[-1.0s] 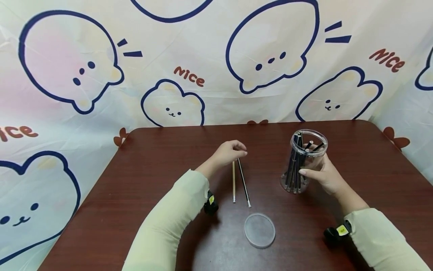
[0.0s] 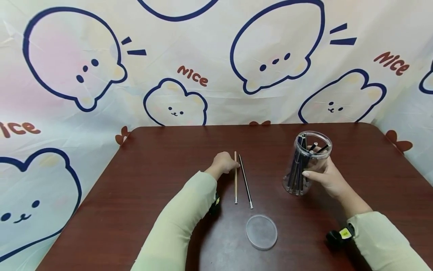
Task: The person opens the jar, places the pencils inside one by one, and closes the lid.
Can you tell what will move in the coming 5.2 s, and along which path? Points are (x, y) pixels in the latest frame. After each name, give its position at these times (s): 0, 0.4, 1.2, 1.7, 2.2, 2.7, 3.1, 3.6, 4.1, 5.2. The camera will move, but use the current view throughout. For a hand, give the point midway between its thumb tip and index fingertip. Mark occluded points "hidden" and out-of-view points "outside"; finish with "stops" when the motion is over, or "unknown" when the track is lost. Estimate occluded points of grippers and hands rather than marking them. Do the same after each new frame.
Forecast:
yellow wooden pencil: (235, 178) (229, 177) (230, 161) (245, 132) (281, 109) (304, 97) (313, 106) (312, 131) (311, 132) (309, 147)
left hand: (232, 168) (228, 167) (226, 148) (238, 115) (273, 89) (295, 79) (307, 88) (308, 114) (307, 113) (306, 118)

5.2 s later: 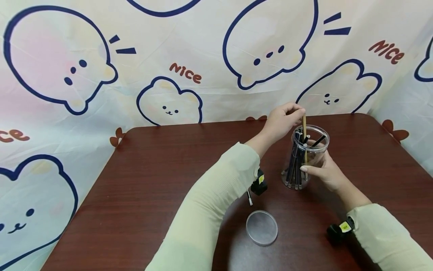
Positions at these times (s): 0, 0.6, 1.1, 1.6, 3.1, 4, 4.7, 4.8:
yellow wooden pencil: (305, 142) (305, 156) stops
black striped pencil: (249, 195) (249, 195) (249, 195) (249, 195) (237, 170) (254, 137) (293, 108) (296, 105)
left hand: (301, 113) (285, 122) (260, 138) (240, 154) (234, 153) (248, 115) (282, 86) (286, 83)

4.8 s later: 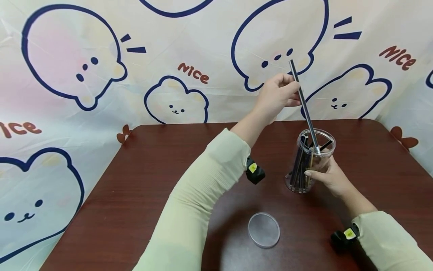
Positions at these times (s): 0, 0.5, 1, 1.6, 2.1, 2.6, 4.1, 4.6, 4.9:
black striped pencil: (305, 108) (311, 107) (310, 124) (307, 134) (306, 136) (308, 137) hidden hidden hidden
left hand: (294, 86) (301, 89) (302, 107) (300, 117) (298, 116) (303, 111) (281, 135) (272, 150) (265, 160)

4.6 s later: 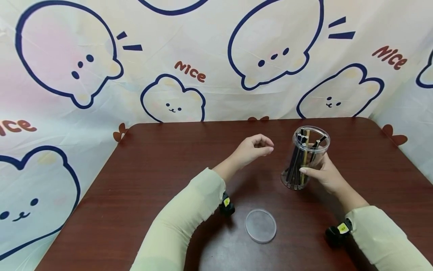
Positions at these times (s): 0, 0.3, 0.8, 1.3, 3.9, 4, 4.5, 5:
clear round plastic lid: (260, 225) (260, 225) (260, 225) (260, 225) (318, 151) (318, 148) (314, 139) (315, 138)
left hand: (269, 147) (262, 157) (255, 188) (254, 212) (317, 152) (318, 149) (313, 140) (314, 137)

